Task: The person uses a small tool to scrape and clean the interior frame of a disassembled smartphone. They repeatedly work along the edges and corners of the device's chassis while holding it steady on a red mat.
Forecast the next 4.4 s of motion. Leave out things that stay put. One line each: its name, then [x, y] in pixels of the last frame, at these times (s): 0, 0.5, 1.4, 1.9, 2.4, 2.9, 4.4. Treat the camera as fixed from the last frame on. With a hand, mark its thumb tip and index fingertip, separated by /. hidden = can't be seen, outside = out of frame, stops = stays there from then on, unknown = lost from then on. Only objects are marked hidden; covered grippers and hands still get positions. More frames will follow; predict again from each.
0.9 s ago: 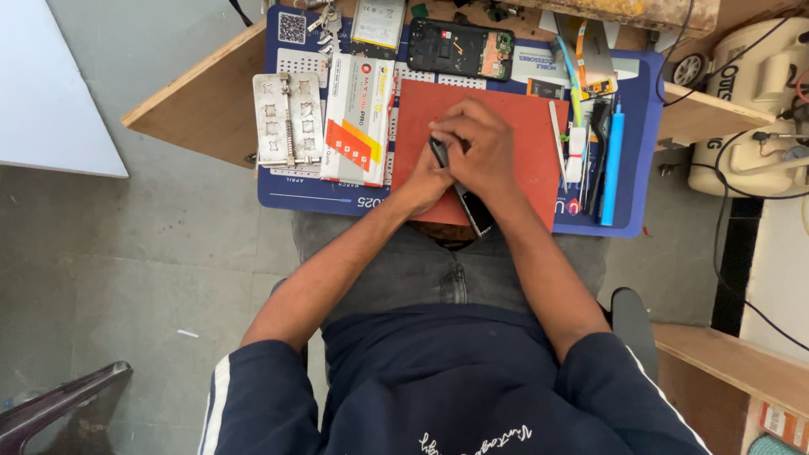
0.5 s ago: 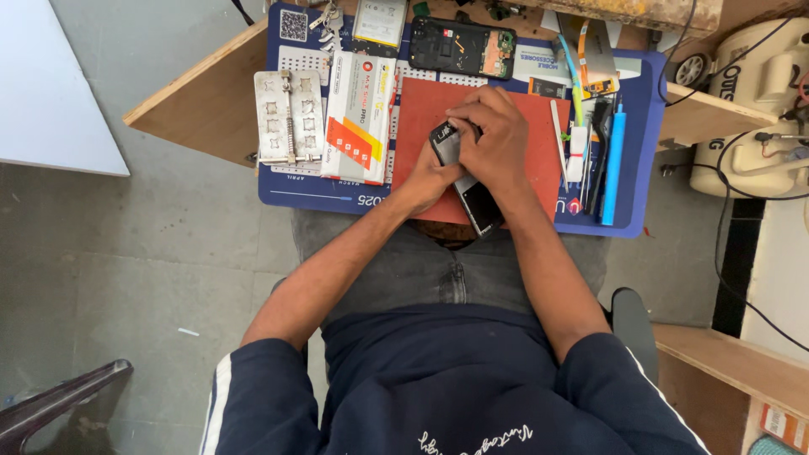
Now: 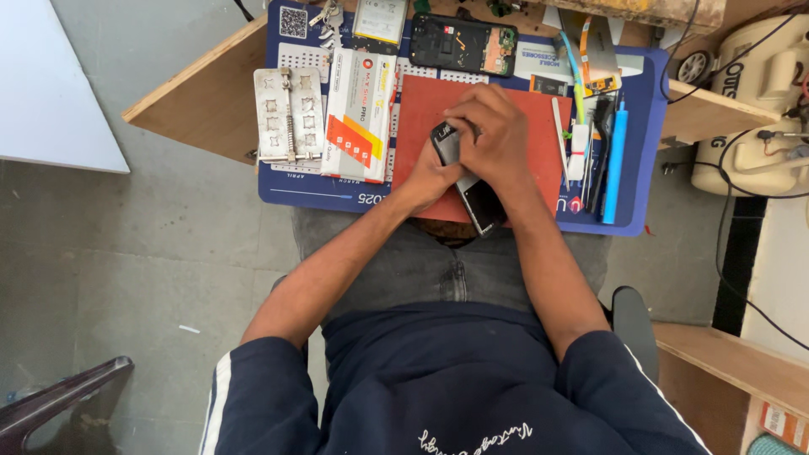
small thin scraping tool: hidden hidden hidden hidden hidden [478, 116] [462, 131]
left hand: [469, 162]/[468, 129] [468, 163]/[468, 130] [470, 165]/[463, 119] [471, 161]/[470, 129] [474, 162]/[472, 128] [469, 173]/[467, 112] [471, 165]/[475, 128]
right hand: [451, 124]/[447, 116] [450, 127]/[446, 120] [454, 121]/[450, 114] [452, 125]/[448, 117] [454, 124]/[449, 118] [474, 119]/[472, 92] [464, 127]/[466, 123]

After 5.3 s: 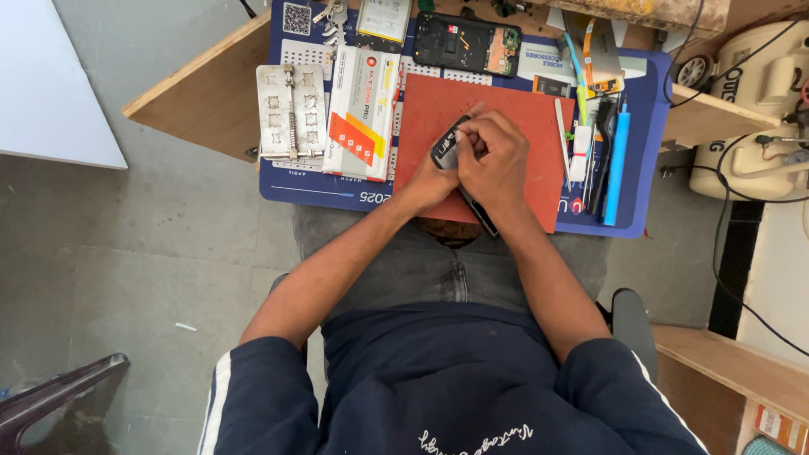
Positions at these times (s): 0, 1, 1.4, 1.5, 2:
small thin scraping tool: [460, 134] [454, 141] [452, 142] [465, 126] [446, 146]
right hand: [465, 129]/[467, 127] [459, 133]/[463, 130] [457, 135]/[460, 131] [460, 131]/[463, 128] [451, 140]/[454, 136]

